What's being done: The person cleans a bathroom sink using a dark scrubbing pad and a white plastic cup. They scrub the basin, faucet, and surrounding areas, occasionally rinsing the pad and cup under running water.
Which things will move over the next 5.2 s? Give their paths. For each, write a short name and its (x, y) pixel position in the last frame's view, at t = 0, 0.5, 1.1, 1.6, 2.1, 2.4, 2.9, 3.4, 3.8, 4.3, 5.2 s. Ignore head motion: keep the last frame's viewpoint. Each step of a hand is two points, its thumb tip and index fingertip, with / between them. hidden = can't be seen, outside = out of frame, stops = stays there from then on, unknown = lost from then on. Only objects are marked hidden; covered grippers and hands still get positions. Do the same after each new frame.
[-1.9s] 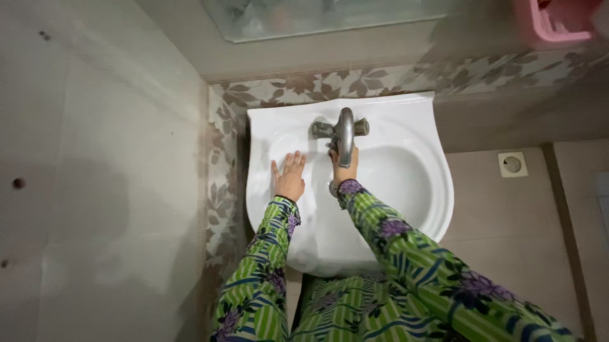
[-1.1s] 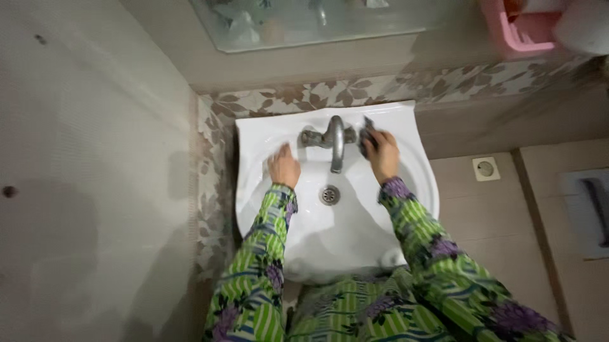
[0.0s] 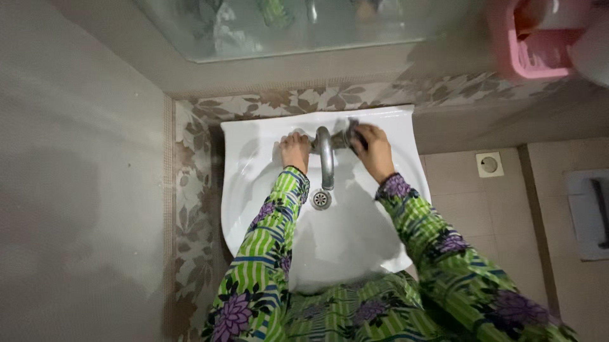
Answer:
dark scrubbing pad: (354, 135) hidden hidden (326, 124) (335, 123) (340, 126) (327, 130) (352, 162) (300, 209) (302, 210) (336, 199)
left hand: (304, 144)/(301, 141) (304, 143)/(303, 139) (304, 144)/(305, 137) (306, 149)/(303, 138) (302, 144)/(301, 137) (302, 147)/(300, 138) (302, 152)/(298, 139) (301, 146)/(300, 138) (302, 157)/(299, 145) (292, 187)/(282, 163) (328, 189)/(332, 192)
right hand: (355, 141)/(357, 129) (333, 128)/(332, 124) (329, 126)/(332, 124) (332, 125)/(330, 123) (340, 127)/(336, 118) (352, 132)/(344, 119) (331, 131)/(320, 130) (356, 174)/(359, 156) (330, 184)/(328, 179) (307, 237)/(297, 216) (336, 209)/(337, 187)

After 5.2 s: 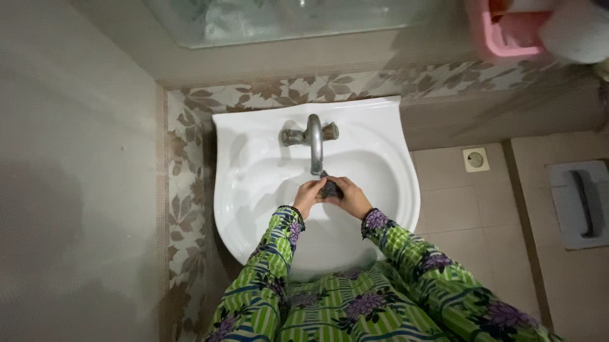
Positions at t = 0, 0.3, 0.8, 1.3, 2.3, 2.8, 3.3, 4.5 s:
dark scrubbing pad: (329, 188) (371, 127) (364, 107) (339, 121) (325, 254) (289, 244) (286, 233) (300, 226)
left hand: (322, 180)/(326, 184) (320, 169)/(326, 169) (311, 170)/(315, 168) (330, 170)/(332, 159) (261, 234)/(263, 230) (263, 234)/(265, 232) (260, 233)/(262, 232) (258, 224)/(256, 217)
right hand: (330, 198)/(331, 176) (372, 137)/(376, 130) (369, 112)/(368, 104) (343, 137)/(341, 125) (329, 250)/(326, 254) (294, 246)/(293, 237) (297, 243)/(290, 226) (305, 229)/(299, 215)

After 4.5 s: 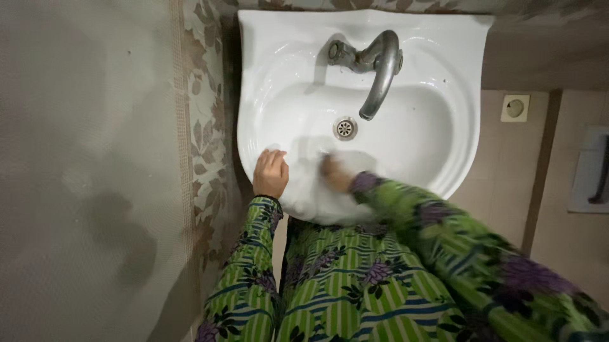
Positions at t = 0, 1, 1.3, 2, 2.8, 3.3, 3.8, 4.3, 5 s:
dark scrubbing pad: (325, 166) (321, 108) (274, 130) (284, 59) (263, 10) (305, 19) (259, 143) (268, 170) (303, 208)
left hand: (282, 158)/(281, 150) (279, 153)/(271, 137) (277, 152)/(268, 136) (272, 153)/(262, 138) (271, 153)/(260, 138) (270, 150)/(260, 136) (272, 158)/(256, 139) (266, 185)/(257, 162) (263, 192)/(269, 167)
right hand: (328, 169)/(324, 152) (315, 110)/(319, 105) (281, 130)/(284, 125) (286, 76)/(281, 71) (266, 30)/(259, 20) (303, 35)/(300, 16) (266, 156)/(256, 145) (275, 181)/(271, 171) (315, 219)/(305, 213)

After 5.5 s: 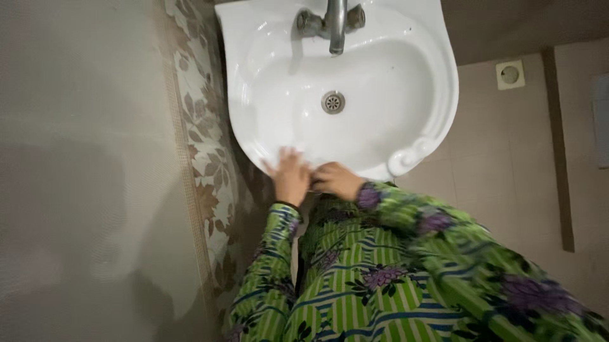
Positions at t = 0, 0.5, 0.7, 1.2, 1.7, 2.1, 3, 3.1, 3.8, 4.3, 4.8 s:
dark scrubbing pad: (315, 179) (352, 164) (388, 138) (352, 138) (421, 0) outside (412, 4) outside (358, 37) (286, 35) (253, 8)
left hand: (308, 165)/(301, 156) (343, 175)/(332, 167) (338, 176)/(324, 171) (331, 158)/(323, 156) (329, 136)/(326, 128) (344, 77)/(343, 58) (316, 79)/(309, 40) (317, 80)/(309, 41) (310, 81)/(307, 45) (253, 83)/(246, 49) (249, 86)/(235, 59)
right hand: (322, 187)/(315, 184) (357, 167)/(357, 162) (387, 137)/(392, 131) (355, 143)/(350, 137) (418, 13)/outside outside (413, 10)/(415, 0) outside (352, 39)/(353, 37) (286, 38)/(290, 27) (247, 33)/(243, 24)

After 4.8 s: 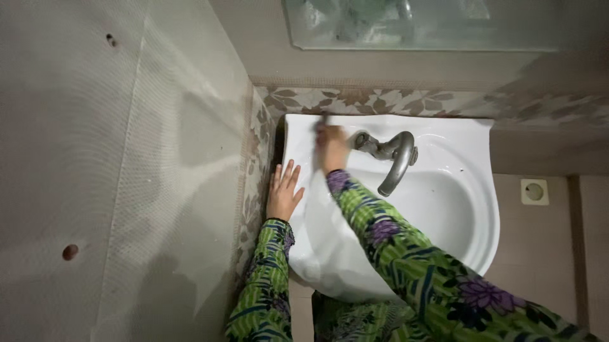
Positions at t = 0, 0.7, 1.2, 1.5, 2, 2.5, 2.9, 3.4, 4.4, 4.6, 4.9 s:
dark scrubbing pad: (323, 128) (287, 130) (343, 134) (340, 159) (436, 159) (404, 138) hidden hidden (416, 124) (408, 125) (409, 138)
left hand: (303, 190)/(298, 166) (305, 187)/(299, 164) (305, 186)/(299, 162) (304, 185)/(298, 161) (310, 181)/(306, 161) (372, 149)/(375, 140) (373, 149)/(375, 139) (372, 147)/(370, 136) (423, 140)/(404, 121) (424, 145)/(415, 122) (421, 150)/(416, 127)
right hand: (312, 145)/(310, 138) (302, 140)/(299, 128) (343, 154)/(341, 134) (349, 175)/(345, 156) (433, 165)/(438, 155) (404, 145)/(402, 136) (410, 150)/(407, 140) (410, 150)/(406, 139) (413, 134)/(414, 126) (396, 136)/(399, 127) (399, 151)/(400, 137)

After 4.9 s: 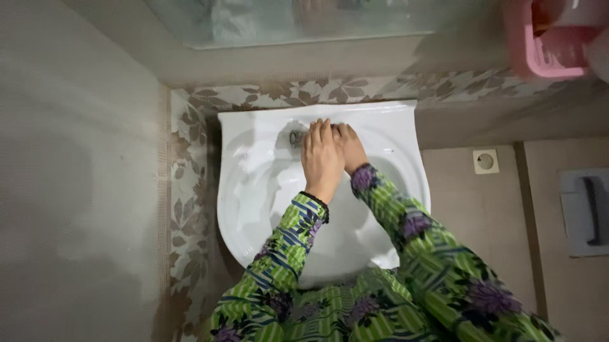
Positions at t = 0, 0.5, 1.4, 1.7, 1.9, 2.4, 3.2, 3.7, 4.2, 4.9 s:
dark scrubbing pad: (336, 128) hidden hidden (335, 119) (332, 126) (334, 129) (343, 126) (335, 122) (338, 131) (343, 143)
left hand: (334, 142)/(326, 120) (338, 140)/(332, 121) (336, 137)/(338, 128) (336, 138)/(340, 129) (335, 139)/(339, 130) (335, 136)/(339, 128) (334, 141)/(338, 134) (338, 137)/(340, 129) (339, 138)/(342, 130) (337, 140)/(335, 122)
right hand: (328, 142)/(327, 128) (324, 135)/(329, 125) (329, 131)/(332, 125) (340, 115)/(340, 115) (330, 132)/(333, 126) (336, 129)/(337, 124) (351, 124)/(349, 120) (335, 138)/(331, 127) (342, 159)/(340, 151) (349, 143)/(343, 137)

